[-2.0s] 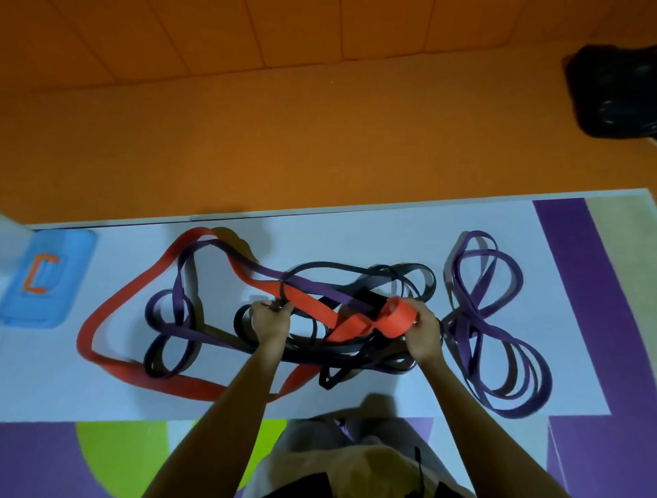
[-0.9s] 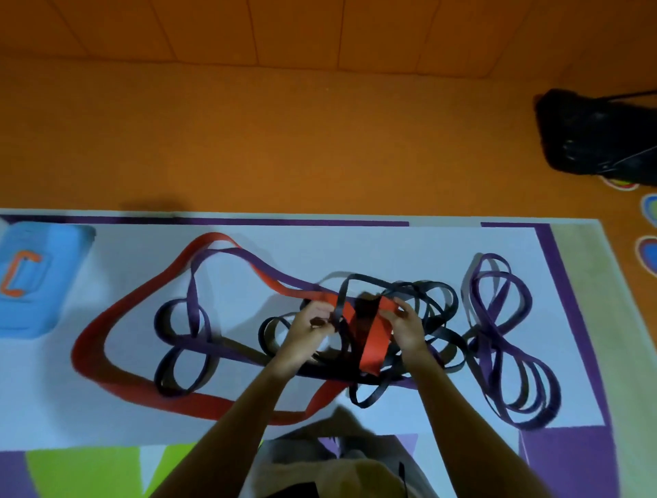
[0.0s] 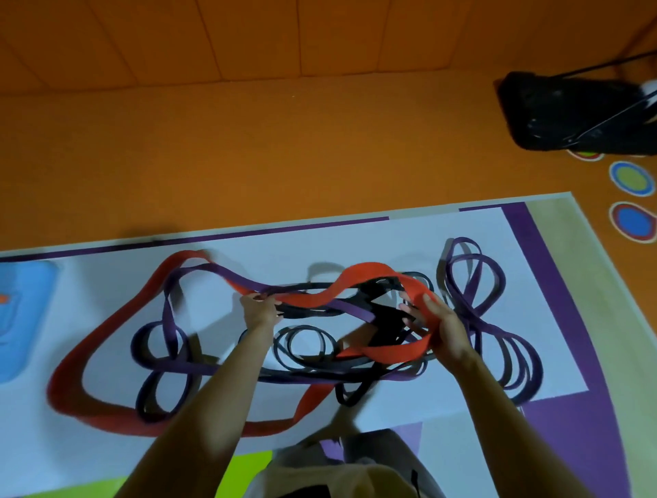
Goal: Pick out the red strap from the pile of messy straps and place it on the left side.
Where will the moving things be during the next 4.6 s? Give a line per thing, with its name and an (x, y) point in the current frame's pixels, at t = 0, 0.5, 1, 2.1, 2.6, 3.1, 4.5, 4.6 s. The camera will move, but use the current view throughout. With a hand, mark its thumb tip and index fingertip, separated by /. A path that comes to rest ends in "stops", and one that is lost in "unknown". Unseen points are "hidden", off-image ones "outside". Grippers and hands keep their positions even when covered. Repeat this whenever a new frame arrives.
red strap: (293, 300) (295, 291) (299, 286) (290, 293) (291, 292) (278, 294) (244, 303) (241, 304)
tangled black straps: (370, 327) (364, 322) (370, 324) (341, 323) (344, 329) (339, 342) (339, 358) (340, 363)
left hand: (273, 301)/(262, 297) (276, 306)/(266, 300) (294, 301)/(286, 301) (283, 284)/(276, 280) (281, 279)/(280, 279) (284, 296)/(269, 285) (299, 403)/(311, 367) (306, 402)/(312, 379)
right hand: (422, 298)/(410, 294) (411, 322)/(409, 321) (395, 326)/(386, 317) (364, 344)/(354, 336) (384, 360)/(391, 333) (341, 332)/(344, 314) unknown

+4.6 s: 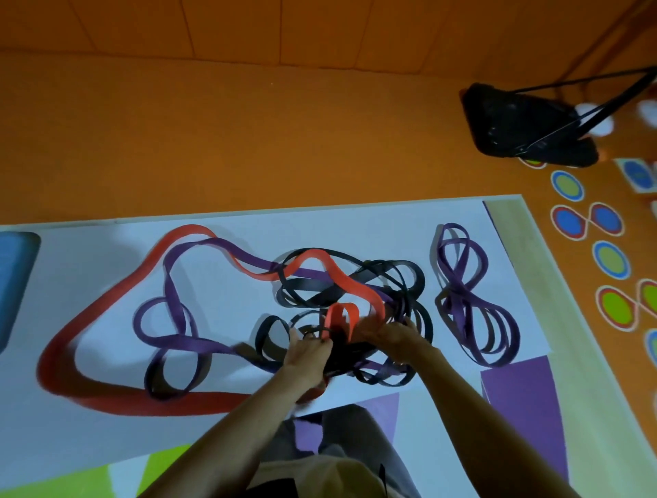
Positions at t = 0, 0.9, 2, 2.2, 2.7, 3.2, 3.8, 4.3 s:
red strap: (265, 276) (323, 262) (284, 278) (296, 279) (281, 333) (274, 316) (249, 306) (254, 305)
tangled black straps: (357, 334) (365, 303) (369, 279) (366, 282) (356, 284) (367, 276) (363, 282) (380, 287)
purple strap: (200, 345) (223, 330) (260, 323) (259, 326) (260, 326) (237, 330) stops
left hand: (322, 373)/(326, 352) (344, 311)/(344, 296) (347, 351)/(333, 342) (361, 349)/(348, 345) (256, 354)/(258, 340) (340, 345)/(350, 313) (314, 344)/(305, 344) (341, 364)/(331, 360)
right hand: (364, 326)/(359, 327) (376, 336)/(373, 294) (408, 294)/(411, 284) (412, 288)/(416, 277) (407, 294)/(418, 273) (393, 330)/(391, 306) (410, 320)/(413, 319) (390, 338)/(398, 353)

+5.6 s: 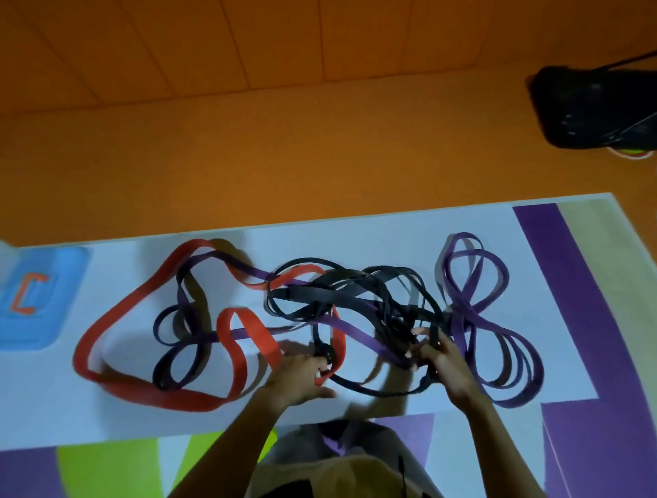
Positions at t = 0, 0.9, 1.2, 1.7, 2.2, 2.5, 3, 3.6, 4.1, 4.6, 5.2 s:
tangled black straps: (370, 300) (361, 304) (360, 302) (356, 297) (372, 305) (371, 304) (382, 309) (374, 309) (361, 305) (347, 307) (364, 309)
purple strap: (238, 334) (238, 334) (238, 334) (238, 334) (240, 334) (234, 335) (213, 337) stops
left hand: (339, 388)/(326, 374) (302, 341)/(289, 354) (329, 350)/(323, 339) (324, 349)/(341, 323) (331, 356)/(325, 341) (325, 354)/(303, 344) (330, 295)/(317, 275) (280, 300)/(263, 298) (270, 296)/(268, 288) (272, 289)/(270, 277) (267, 303)/(265, 289)
right hand: (419, 352)/(414, 335) (422, 311)/(432, 334) (420, 285)/(418, 296) (450, 262)/(437, 274) (455, 281)/(454, 299) (459, 267)/(451, 279) (444, 293)/(448, 295) (427, 304)/(430, 286) (389, 313)/(383, 301) (325, 354)/(323, 346) (339, 325)/(336, 305)

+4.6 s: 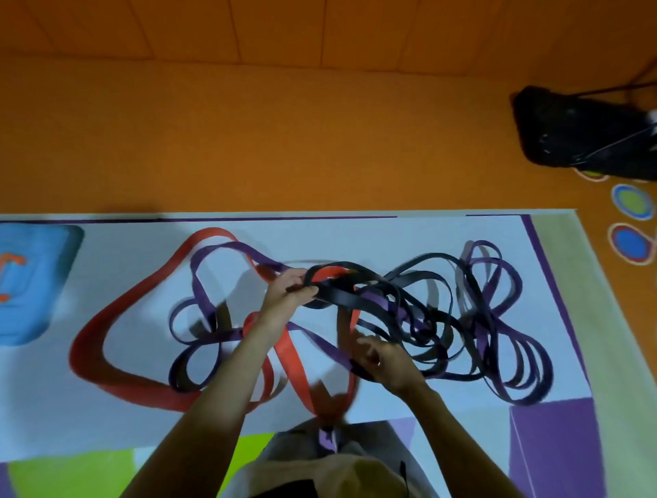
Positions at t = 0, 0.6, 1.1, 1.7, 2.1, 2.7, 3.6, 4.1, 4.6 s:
red strap: (251, 320) (251, 320) (251, 320) (263, 316) (251, 322) (250, 322) (277, 317) stops
tangled black straps: (395, 313) (404, 314) (404, 311) (398, 314) (395, 312) (397, 313) (390, 297) (395, 306) (388, 322)
left hand: (315, 290)/(313, 277) (303, 303)/(299, 288) (326, 297)/(318, 277) (319, 334)/(314, 276) (314, 313)/(305, 263) (307, 298)/(302, 255) (318, 239)/(308, 202) (306, 245)/(307, 203) (279, 244)/(279, 244)
right hand: (362, 358)/(358, 349) (376, 329)/(371, 308) (341, 342)/(351, 335) (343, 334)/(364, 322) (368, 331)/(370, 342) (374, 326)/(382, 345) (390, 269)/(392, 264) (439, 222)/(452, 237) (472, 179)/(456, 164)

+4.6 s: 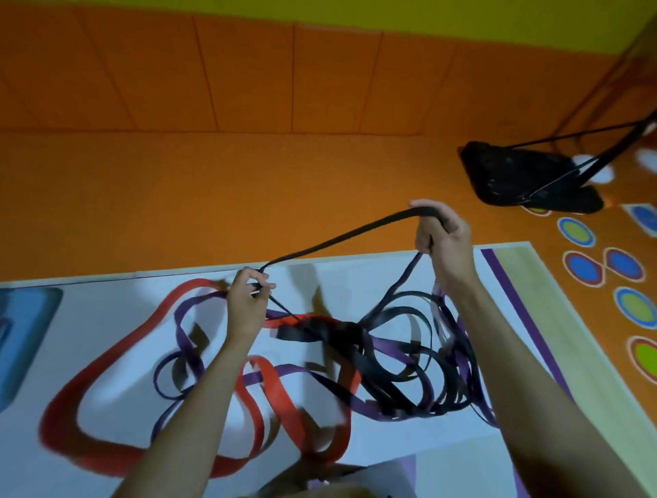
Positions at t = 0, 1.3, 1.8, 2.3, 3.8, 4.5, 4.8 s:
tangled black straps: (370, 349) (383, 353) (380, 353) (376, 357) (383, 372) (368, 377) (361, 373)
right hand: (424, 217)/(410, 206) (421, 262)/(423, 249) (423, 277)/(419, 249) (418, 269)/(419, 279) (325, 314)/(322, 297) (331, 323)/(310, 317) (357, 332)/(350, 318)

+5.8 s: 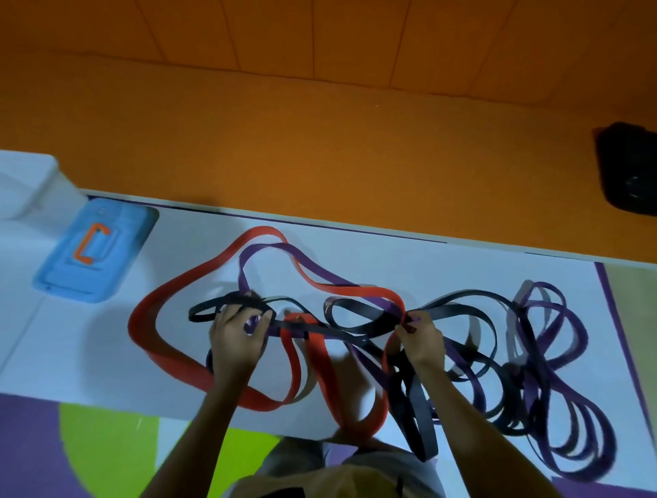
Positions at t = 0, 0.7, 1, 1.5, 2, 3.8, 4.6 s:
red strap: (311, 329) (312, 340) (315, 354) (261, 352) (247, 314) (266, 326) (266, 326)
left hand: (266, 312)/(264, 316) (294, 343)/(297, 287) (269, 362)/(267, 321) (202, 354)/(225, 333) (189, 293)/(199, 275) (247, 316)/(241, 289) (240, 290)/(237, 293)
right hand: (398, 324)/(409, 319) (323, 409)/(335, 365) (345, 414)/(348, 379) (335, 422)/(324, 406) (312, 402)/(307, 390) (353, 377)/(363, 358) (348, 365)/(359, 357)

